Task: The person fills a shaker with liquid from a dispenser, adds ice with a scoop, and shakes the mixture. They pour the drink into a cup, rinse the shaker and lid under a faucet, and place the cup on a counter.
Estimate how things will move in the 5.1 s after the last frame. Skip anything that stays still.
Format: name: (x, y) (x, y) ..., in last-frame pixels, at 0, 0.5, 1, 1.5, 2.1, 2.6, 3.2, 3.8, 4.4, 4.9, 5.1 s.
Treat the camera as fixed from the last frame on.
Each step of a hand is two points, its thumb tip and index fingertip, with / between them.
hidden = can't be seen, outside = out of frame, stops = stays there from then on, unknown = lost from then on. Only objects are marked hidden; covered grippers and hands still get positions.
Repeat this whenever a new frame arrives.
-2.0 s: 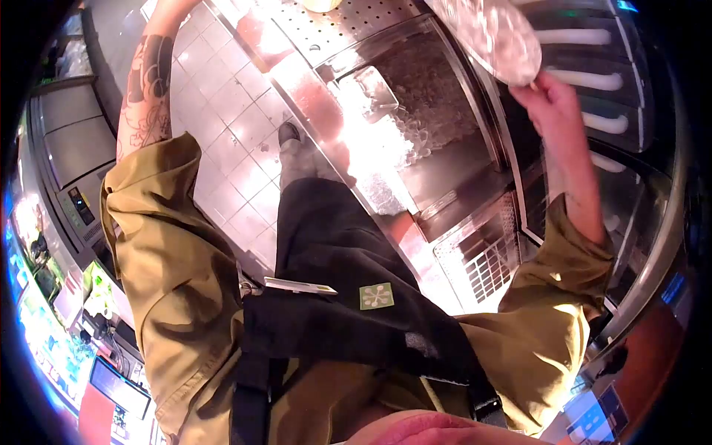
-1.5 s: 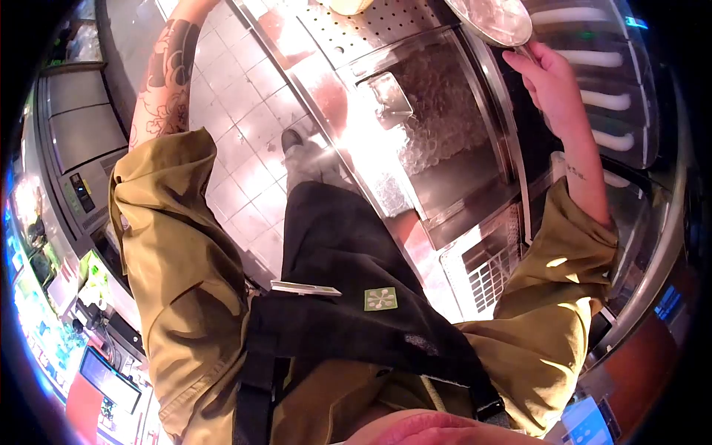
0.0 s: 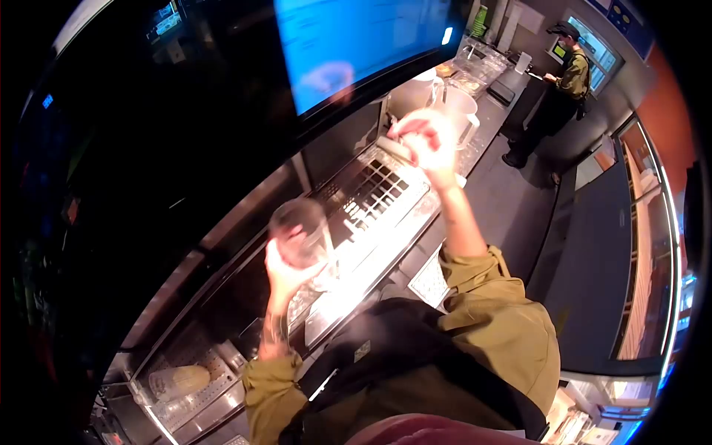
clear shaker body for yellow drink: (178, 382) (178, 382) (178, 382) (178, 382) (178, 382) (178, 382) (178, 382) (169, 384) (159, 398) (152, 439) outside
clear shaker body for pink drink: (303, 239) (378, 133) (358, 143) (354, 155) (356, 153) (355, 162) (353, 171) stops
domed clear shaker lid: hidden hidden hidden hidden hidden hidden (169, 411) (142, 407) (150, 394) (148, 430) outside
left hand: (323, 264)/(290, 228) (390, 143)/(366, 115) (373, 158)/(344, 136) (367, 168)/(338, 151) (370, 165)/(340, 150) (320, 235)/(305, 229) (179, 414)/(172, 422) (144, 406)/(134, 411) (170, 395)/(138, 391) (163, 440)/(138, 427) outside
right hand: (401, 143)/(407, 127) (488, 80)/(494, 49) (429, 218)/(431, 200) (424, 224)/(429, 212) (422, 226)/(427, 214) (384, 276)/(383, 269) (230, 377)/(220, 365) (195, 391)/(178, 367) (193, 381)/(194, 388) (167, 398)/(157, 394) (165, 419)/(153, 424)

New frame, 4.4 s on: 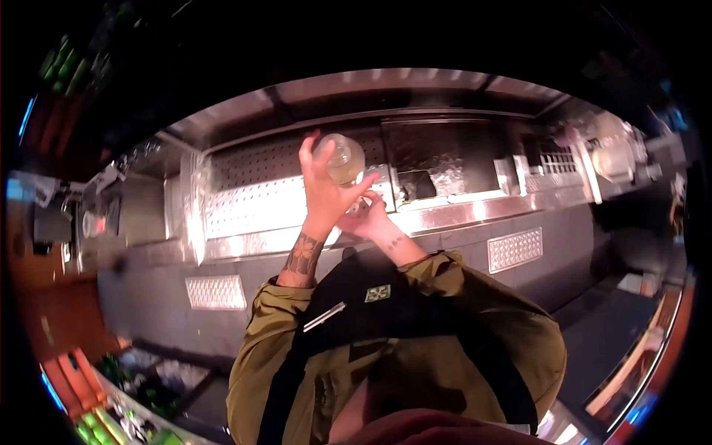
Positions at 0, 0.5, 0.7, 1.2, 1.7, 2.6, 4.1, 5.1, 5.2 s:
clear shaker body for yellow drink: (346, 169) (342, 204) (339, 267) (347, 274) (353, 234) (387, 297) (376, 265) (374, 298) (370, 304)
domed clear shaker lid: (336, 156) (332, 204) (320, 359) (331, 373) (325, 318) (374, 403) (390, 356) (372, 398) (369, 410)
left hand: (370, 176)/(330, 139) (354, 236)/(325, 187) (336, 311)/(314, 263) (365, 292)/(333, 243) (392, 237)/(345, 203) (415, 302)/(416, 315) (392, 379)/(397, 392) (380, 383)/(388, 410) (381, 396)/(384, 426)
right hand: (367, 182)/(341, 192) (379, 174)/(347, 162) (380, 200)/(339, 198) (378, 206)/(326, 211) (377, 182)/(333, 185) (428, 209)/(369, 216) (387, 225)/(332, 219) (396, 241)/(350, 227) (391, 248)/(345, 235)

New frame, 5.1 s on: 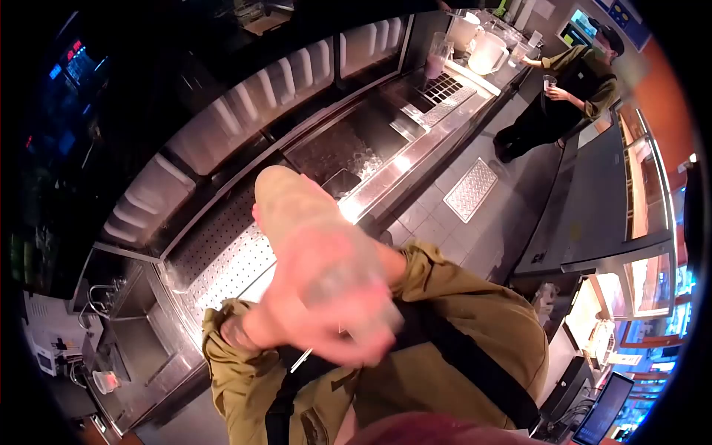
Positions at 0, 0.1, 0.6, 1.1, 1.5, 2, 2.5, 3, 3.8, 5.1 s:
clear shaker body for yellow drink: (296, 209) (296, 215) (306, 224) (283, 202) (259, 207) (239, 186) hidden hidden hidden (235, 176)
domed clear shaker lid: (350, 291) (362, 312) (361, 314) (321, 262) (252, 192) (210, 166) hidden hidden hidden (210, 153)
square translucent cup: hidden hidden hidden hidden hidden hidden hidden (557, 34) (538, 22) (356, 164)
round frosted plastic cup: hidden hidden hidden hidden hidden hidden (513, 51) (513, 51) (527, 46) (406, 245)
round clear cup with label: hidden hidden hidden hidden hidden hidden hidden hidden (538, 38) (429, 207)
left hand: (358, 284)/(368, 286) (372, 301)/(388, 317) (374, 305)/(374, 318) (350, 259)/(350, 263) (284, 197)/(246, 169) (256, 158)/(217, 152) (469, 189)/(467, 187) (524, 68)/(519, 58) (543, 49)/(534, 45) (425, 212)/(406, 239)
right hand: (304, 182)/(268, 196) (303, 190)/(267, 204) (292, 189)/(264, 206) (298, 188)/(263, 214) (277, 194)/(259, 204) (398, 245)/(400, 251) (484, 240)/(481, 242) (533, 164)/(532, 167) (531, 32)/(529, 24) (357, 173)/(340, 160)

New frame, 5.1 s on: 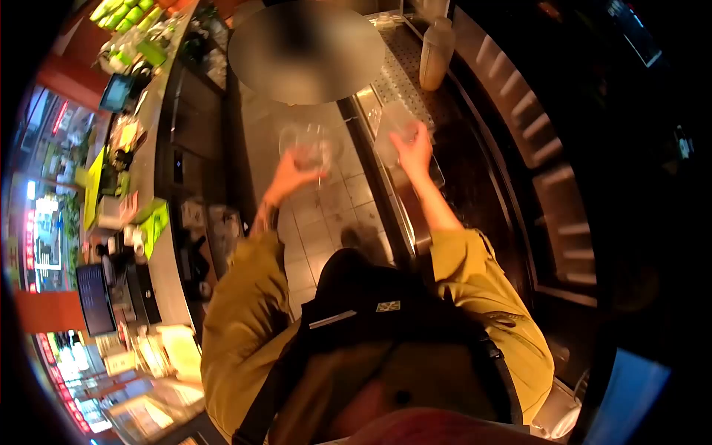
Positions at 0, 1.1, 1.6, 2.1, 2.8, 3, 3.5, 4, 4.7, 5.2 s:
clear shaker body for yellow drink: (434, 63) (434, 63) (434, 63) (434, 63) (438, 73) (430, 77) (389, 72) stops
domed clear shaker lid: (439, 33) (439, 33) (439, 33) (439, 33) (442, 42) (417, 20) (388, 43) stops
square translucent cup: (395, 131) (390, 27) (390, 27) (394, 64) (384, 63) (381, 63) (371, 62) stops
round frosted plastic cup: (306, 145) (368, 19) (343, 17) stops
round clear cup with label: (315, 156) hidden (367, 38) (357, 22) stops
left hand: (325, 176)/(315, 155) (358, 44)/(354, 41) (354, 32)/(345, 22) (350, 31)/(355, 20) (446, 42)/(449, 26) (426, 19)/(421, 7) (373, 16)/(394, 24) (373, 23)/(394, 30) stops
right hand: (391, 138)/(410, 128) (384, 93)/(404, 89) (367, 65)/(385, 64) (380, 74)/(397, 74) (416, 66)/(454, 70) (407, 70)/(444, 71) (376, 77)/(408, 51) (382, 86)/(406, 55) stops

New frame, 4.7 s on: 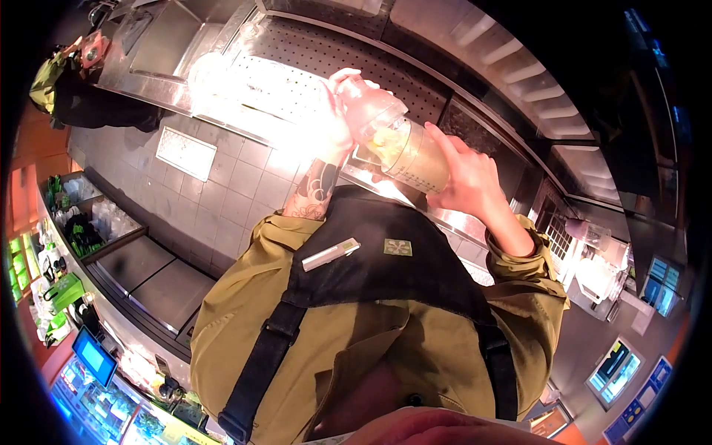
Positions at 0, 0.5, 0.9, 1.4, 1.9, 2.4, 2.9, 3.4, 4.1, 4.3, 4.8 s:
clear shaker body for yellow drink: (409, 155) (409, 157) (410, 157) (412, 158) (414, 159) (422, 162) (446, 155) (430, 154) (434, 166) (439, 168) (324, 171)
domed clear shaker lid: (369, 108) (372, 109) (377, 106) (376, 105) (374, 104) (374, 100) (365, 94) (401, 100) (442, 156) (453, 169) (362, 167)
square translucent cup: (373, 150) (373, 150) (373, 150) (373, 150) (373, 150) (373, 150) (373, 150) (373, 150) (373, 150) (376, 142) (193, 200)
left hand: (317, 83)/(357, 74) (320, 81)/(362, 74) (330, 74)/(369, 73) (331, 71)/(370, 73) (332, 71)/(370, 73) (327, 70)/(366, 70) (319, 73)/(361, 68) (369, 87)/(424, 69) (402, 169)/(396, 97) (377, 168)/(380, 118) (202, 225)/(182, 180)
right hand: (440, 196)/(431, 125) (439, 200)/(429, 128) (440, 203)/(428, 130) (441, 202)/(429, 130) (439, 197)/(428, 128) (441, 199)/(420, 131) (441, 169)/(397, 119) (414, 182)/(466, 148) (414, 181)/(447, 147) (422, 178)/(452, 145) (299, 200)/(297, 148)

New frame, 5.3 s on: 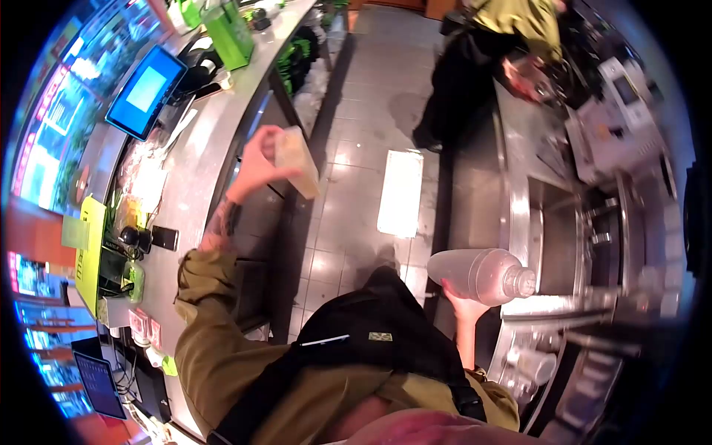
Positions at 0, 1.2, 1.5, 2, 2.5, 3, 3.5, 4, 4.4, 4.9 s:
clear shaker body for yellow drink: (459, 273) (400, 92) (508, 173) (531, 208) (546, 234) (556, 254) (565, 261) (573, 252) (574, 271) (576, 272)
domed clear shaker lid: (508, 279) (424, 95) (532, 136) (566, 203) (574, 230) (573, 240) (567, 240) (565, 236) (567, 241) (562, 249)
curved chrome faucet spout: hidden hidden (611, 153) (603, 230) (598, 234) stops
left hand: (299, 172)/(285, 134) (363, 45)/(369, 26) (530, 145)/(547, 140) (575, 192)/(572, 205) (573, 238)/(577, 238) (575, 245)/(577, 243) (575, 235)/(571, 244) (573, 233)/(571, 238) (578, 238)/(577, 239) (557, 250)/(558, 254)
right hand: (443, 283)/(484, 265) (381, 96)/(404, 88) (487, 170)/(522, 166) (561, 254)/(571, 247) (571, 271)/(580, 258) (562, 259)/(560, 263) (568, 265)/(567, 267) (574, 262)/(574, 263) (575, 265)/(575, 267) (575, 272)/(576, 276)

